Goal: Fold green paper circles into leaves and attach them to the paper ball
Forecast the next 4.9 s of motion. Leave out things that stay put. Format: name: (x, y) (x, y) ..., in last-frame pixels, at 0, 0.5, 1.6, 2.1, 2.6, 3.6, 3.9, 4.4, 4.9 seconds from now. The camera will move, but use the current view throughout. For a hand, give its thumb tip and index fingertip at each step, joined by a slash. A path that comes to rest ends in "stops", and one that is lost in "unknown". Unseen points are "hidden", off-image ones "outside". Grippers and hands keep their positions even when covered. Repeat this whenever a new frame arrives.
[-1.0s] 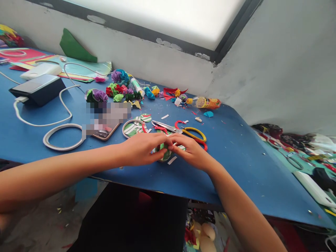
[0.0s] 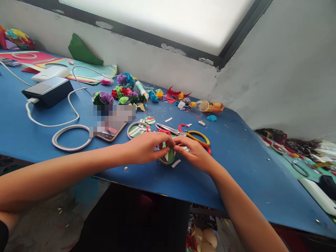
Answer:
left hand: (169, 150)/(173, 148) (169, 146)/(173, 144) (170, 148)/(174, 147) (169, 153)/(175, 150) (171, 153)/(175, 150) (169, 154)/(175, 151) (176, 174)/(177, 175) (168, 150)/(176, 144) (170, 143)/(170, 140)

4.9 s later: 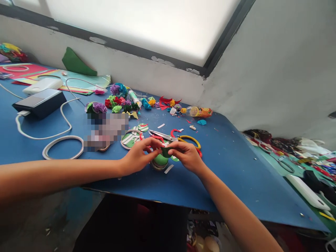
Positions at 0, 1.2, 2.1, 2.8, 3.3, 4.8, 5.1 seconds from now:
green paper circle: (165, 152) (168, 150) (173, 140) (164, 145) (164, 139) (166, 145) (164, 147)
left hand: (162, 150)/(162, 146) (165, 145)/(167, 145) (153, 125)/(151, 127) (161, 150)/(161, 151) (159, 142)/(157, 142) (162, 149)/(161, 148) (160, 149)/(161, 148)
right hand: (166, 152)/(165, 150) (170, 145)/(165, 143) (179, 137)/(174, 136) (171, 143)/(171, 142) (169, 146)/(166, 140) (166, 151)/(162, 149) (165, 151)/(161, 150)

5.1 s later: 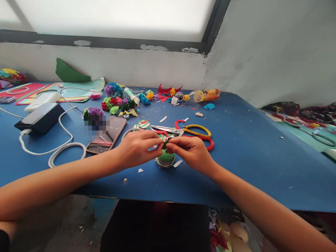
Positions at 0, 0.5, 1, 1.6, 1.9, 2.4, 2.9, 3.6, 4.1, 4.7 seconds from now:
left hand: (162, 145)/(162, 145) (164, 143)/(166, 145) (165, 146)/(165, 146) (163, 150)/(168, 149) (164, 149)/(166, 148) (162, 150)/(164, 148) (162, 148)/(166, 148) (164, 144)/(166, 146) (167, 147)/(162, 135) (168, 148)/(165, 147)

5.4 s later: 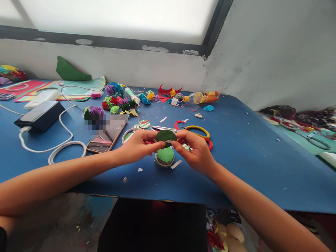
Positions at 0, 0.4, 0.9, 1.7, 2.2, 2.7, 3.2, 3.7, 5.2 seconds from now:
green paper circle: (166, 137) (165, 139) (165, 145) (164, 141) (163, 138) (162, 145) (163, 147) (162, 147) (166, 152)
left hand: (166, 144)/(165, 146) (165, 146)/(167, 144) (164, 153)/(163, 154) (162, 148)/(165, 146) (162, 144)/(164, 143) (163, 151)/(156, 153) (164, 153)/(158, 153) (164, 153)/(158, 154) (163, 154)/(164, 154)
right hand: (172, 143)/(171, 139) (174, 142)/(173, 136) (173, 143)/(172, 141) (176, 143)/(174, 141) (173, 143)/(171, 143) (169, 148)/(166, 148) (170, 150)/(166, 150) (170, 151)/(165, 150) (171, 153)/(170, 157)

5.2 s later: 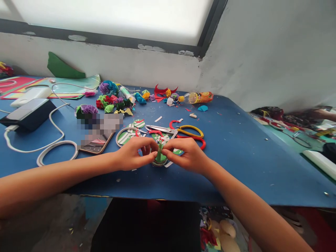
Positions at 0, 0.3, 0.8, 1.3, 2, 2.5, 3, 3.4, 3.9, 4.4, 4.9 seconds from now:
green paper circle: (160, 152) (159, 149) (158, 140) (159, 141) (158, 142) (159, 143) (159, 143) (162, 145) (163, 155) (162, 155) (157, 147)
left hand: (157, 154)/(157, 154) (160, 155)/(158, 152) (158, 143)/(162, 140) (159, 144)/(159, 144) (159, 147)/(161, 145) (158, 144)/(163, 145) (159, 145)/(162, 147) (158, 152)/(160, 152) (157, 164)/(162, 163) (160, 166)/(157, 156) (154, 150)/(160, 144)
right hand: (164, 153)/(163, 156) (163, 152)/(164, 156) (165, 145)/(161, 140) (164, 146)/(162, 143) (163, 149)/(159, 146) (163, 147)/(160, 148) (162, 149)/(159, 147) (163, 152)/(162, 155) (160, 153)/(158, 154) (160, 153)/(159, 154) (161, 147)/(163, 150)

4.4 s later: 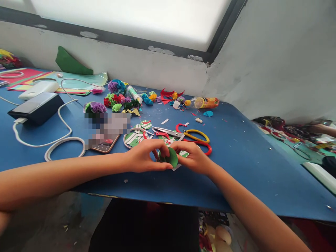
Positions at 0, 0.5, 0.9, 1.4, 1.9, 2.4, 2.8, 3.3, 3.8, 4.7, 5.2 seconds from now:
green paper circle: (172, 157) (167, 150) (167, 137) (167, 143) (169, 144) (168, 144) (168, 145) (168, 145) (171, 149) (172, 150) (173, 152)
left hand: (171, 169)/(167, 159) (164, 153)/(170, 147) (166, 142)/(167, 135) (169, 147)/(166, 147) (169, 148)/(167, 151) (167, 148)/(167, 151) (168, 149)/(167, 151) (167, 148)/(167, 150) (167, 154)/(168, 154) (168, 157)/(169, 156) (168, 161)/(170, 160)
right hand: (170, 156)/(168, 157) (171, 149)/(172, 152) (174, 142)/(177, 146) (172, 146)/(171, 144) (172, 148)/(168, 145) (171, 149)/(167, 146) (171, 150)/(167, 147) (171, 150)/(167, 148) (169, 152)/(167, 152) (170, 152)/(165, 150) (170, 153)/(164, 150)

